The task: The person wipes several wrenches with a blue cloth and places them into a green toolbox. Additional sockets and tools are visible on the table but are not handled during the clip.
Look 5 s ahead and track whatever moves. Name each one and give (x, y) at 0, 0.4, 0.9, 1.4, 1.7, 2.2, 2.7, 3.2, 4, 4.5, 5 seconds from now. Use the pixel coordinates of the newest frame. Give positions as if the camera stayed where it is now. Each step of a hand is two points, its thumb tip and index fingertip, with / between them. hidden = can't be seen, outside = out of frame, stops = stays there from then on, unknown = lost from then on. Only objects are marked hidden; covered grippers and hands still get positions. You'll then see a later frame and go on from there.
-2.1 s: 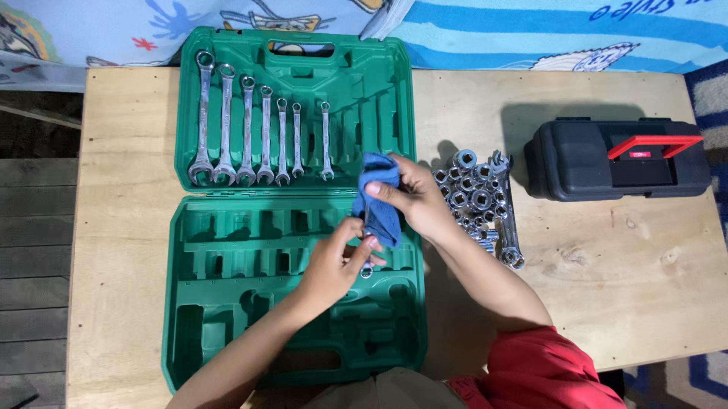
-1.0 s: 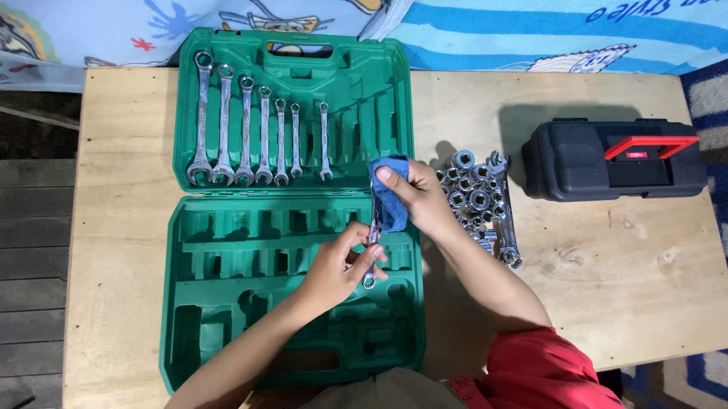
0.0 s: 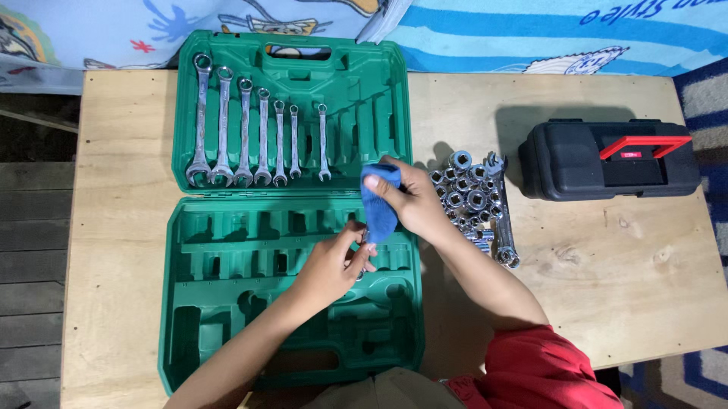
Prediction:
blue cloth: (380, 202) (379, 204) (376, 202) (382, 199) (388, 199) (387, 202) (391, 190) (414, 240) (534, 292) (524, 249) (521, 243)
small silver combination wrench: (365, 235) (365, 229) (363, 227) (367, 227) (367, 227) (367, 229) (371, 228) (375, 240) (501, 265) (507, 224) (503, 218)
left hand: (374, 247)/(371, 235) (371, 245)/(364, 239) (370, 243)/(365, 238) (371, 247)/(367, 240) (373, 247)/(369, 242) (372, 247)/(368, 242) (373, 248)/(370, 244) (379, 254)/(378, 254) (514, 312)/(509, 269) (504, 295)/(511, 253) (499, 293)/(505, 257)
right hand: (368, 180)/(370, 184) (362, 198)/(369, 186) (363, 198)/(366, 178) (369, 185)/(368, 184) (373, 185)/(375, 191) (370, 196)/(368, 187) (381, 174)/(377, 172) (422, 250)/(397, 230) (516, 286)/(525, 257) (514, 243)/(518, 233) (514, 237)/(518, 223)

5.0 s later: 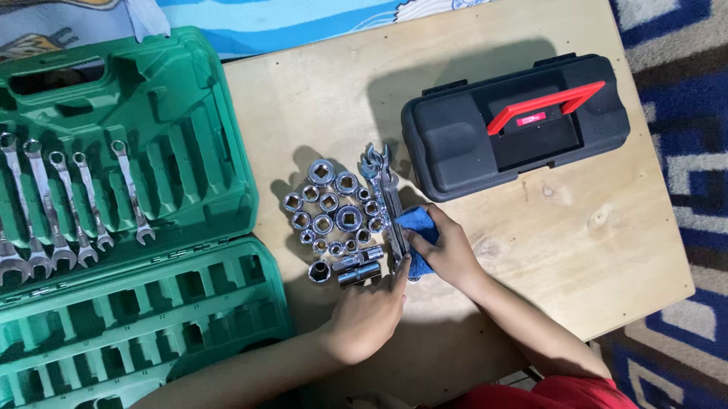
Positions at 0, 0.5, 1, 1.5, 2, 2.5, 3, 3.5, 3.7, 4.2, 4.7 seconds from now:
blue cloth: (417, 237) (417, 237) (424, 250) (398, 287) (301, 312) (209, 290) (188, 200) (128, 149) (132, 159) (127, 164) (60, 227)
small silver combination wrench: (132, 193) (132, 193) (132, 193) (132, 193) (132, 193) (132, 193) (132, 193) (132, 193) (132, 193) (134, 202) (96, 234)
left hand: (399, 303)/(402, 258) (405, 293)/(407, 253) (396, 305)/(398, 265) (376, 331)/(375, 280) (263, 361)/(245, 319) (133, 333)/(117, 301) (125, 249)/(93, 207) (142, 249)/(111, 208) (147, 250)/(117, 209) (144, 249)/(112, 211) (123, 241)/(127, 232)
right hand: (408, 233)/(412, 214) (405, 236)/(407, 210) (413, 252)/(410, 218) (389, 294)/(387, 252) (303, 324)/(294, 282) (210, 294)/(193, 277) (183, 204)/(200, 171) (115, 148)/(111, 125) (118, 159)/(106, 139) (120, 168)/(101, 156) (44, 237)/(34, 191)

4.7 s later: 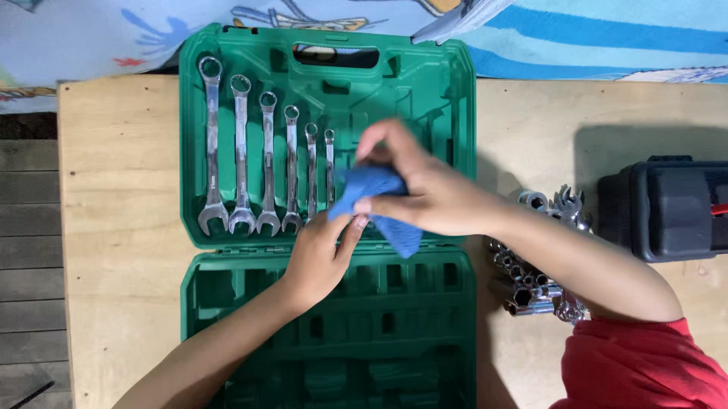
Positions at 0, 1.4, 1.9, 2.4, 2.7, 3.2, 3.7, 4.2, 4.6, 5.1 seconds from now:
blue cloth: (377, 202) (420, 314) (386, 291) (388, 295) (412, 270) (388, 319) (405, 306) (416, 289) (385, 322) (401, 289)
small silver combination wrench: (362, 209) (394, 324) (386, 323) (384, 316) (397, 295) (375, 265) (398, 284) (404, 289) (379, 263) (392, 277)
left hand: (366, 220)/(362, 210) (392, 325)/(391, 312) (386, 312)/(380, 302) (383, 308)/(384, 306) (399, 325)/(404, 312) (376, 318)/(378, 323) (386, 337)/(385, 340) (386, 335)/(388, 344) (367, 317)/(372, 323) (387, 325)/(392, 333)
right hand: (361, 207)/(363, 161) (407, 312)/(397, 288) (381, 294)/(387, 261) (388, 287)/(373, 274) (409, 259)/(397, 244) (375, 320)/(366, 302) (396, 298)/(387, 285) (408, 276)/(398, 264) (373, 319)/(371, 304) (392, 283)/(383, 267)

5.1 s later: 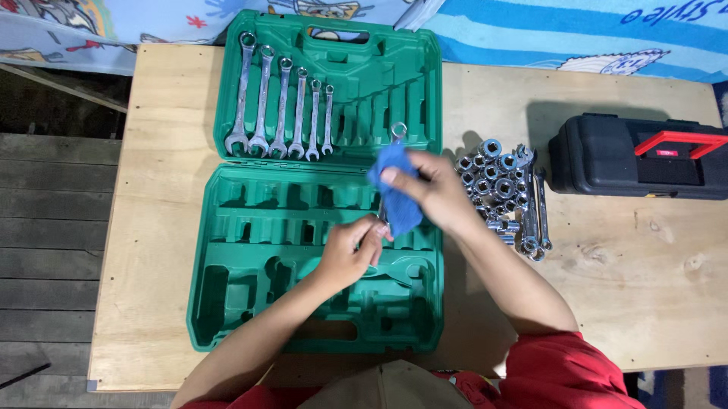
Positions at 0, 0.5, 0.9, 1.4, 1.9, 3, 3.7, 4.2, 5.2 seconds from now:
blue cloth: (395, 187) (407, 169) (384, 214) (405, 185) (413, 180) (384, 221) (413, 187) (407, 192) (409, 183)
small silver combination wrench: (388, 180) (396, 185) (382, 167) (396, 188) (397, 190) (383, 174) (404, 185) stops
left hand: (382, 228)/(386, 239) (389, 234)/(392, 243) (374, 224)/(373, 234) (381, 238)/(382, 250) (386, 235)/(386, 250) (370, 229)/(366, 232) (384, 235)/(393, 235) (387, 240)/(386, 241) (387, 233)/(383, 239)
right hand: (387, 177)/(382, 172) (399, 153)/(394, 149) (373, 204)/(371, 197) (399, 174)/(394, 166) (406, 164)/(401, 160) (375, 213)/(373, 208) (411, 174)/(402, 168) (404, 177)/(396, 174) (403, 171)/(397, 167)

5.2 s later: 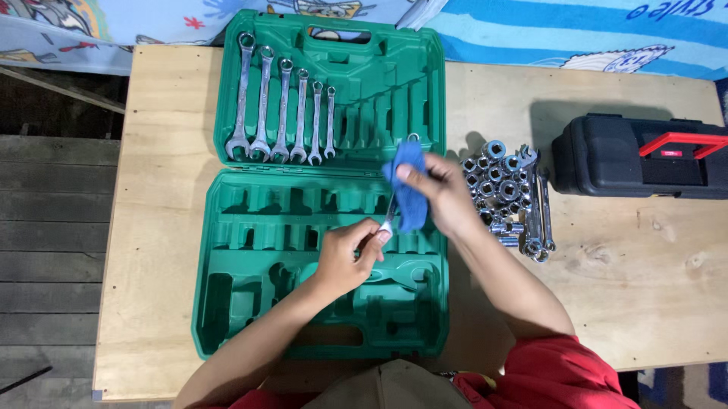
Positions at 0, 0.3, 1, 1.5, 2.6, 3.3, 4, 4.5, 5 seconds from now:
blue cloth: (408, 184) (392, 220) (389, 211) (390, 178) (392, 197) (394, 189) (393, 199) stops
small silver combination wrench: (398, 187) (389, 175) (380, 191) (373, 203) (391, 225) (380, 217) (385, 219) stops
left hand: (387, 235)/(383, 240) (379, 229)/(376, 224) (381, 228)/(376, 207) (376, 219)/(377, 221) (393, 244)/(400, 236) (374, 227)/(390, 220) (386, 237)/(386, 232) stops
right hand: (402, 172)/(396, 168) (380, 209)/(376, 204) (412, 216)/(403, 204) (401, 166)/(382, 162) (385, 189)/(380, 186) (391, 184)/(385, 180) (386, 194)/(386, 189) stops

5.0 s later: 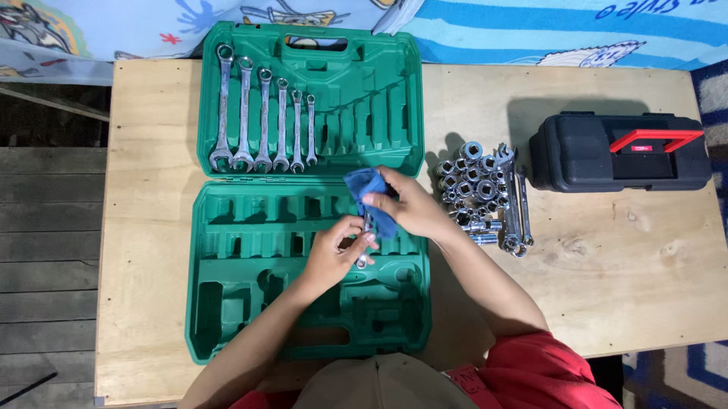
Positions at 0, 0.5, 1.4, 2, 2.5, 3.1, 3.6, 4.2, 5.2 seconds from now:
blue cloth: (372, 199) (371, 199) (377, 197) (372, 193) (372, 203) (365, 209) (354, 218) (372, 183) (360, 221)
small silver combination wrench: (367, 222) (367, 220) (368, 221) (367, 220) (367, 229) (359, 214) (346, 186) (364, 188) (356, 187)
left hand: (370, 239)/(370, 232) (369, 240)/(368, 233) (371, 242)/(369, 230) (371, 239)/(370, 230) (371, 241)/(371, 230) (359, 231)/(357, 224) (349, 231)/(353, 242) (356, 225)/(356, 241) (350, 234)/(352, 239)
right hand: (365, 198)/(365, 185) (368, 190)/(365, 182) (373, 190)/(368, 187) (369, 181)/(362, 184) (365, 188)/(362, 189) (355, 203)/(352, 201) (345, 210)/(343, 211) (364, 179)/(358, 174) (348, 220)/(346, 215)

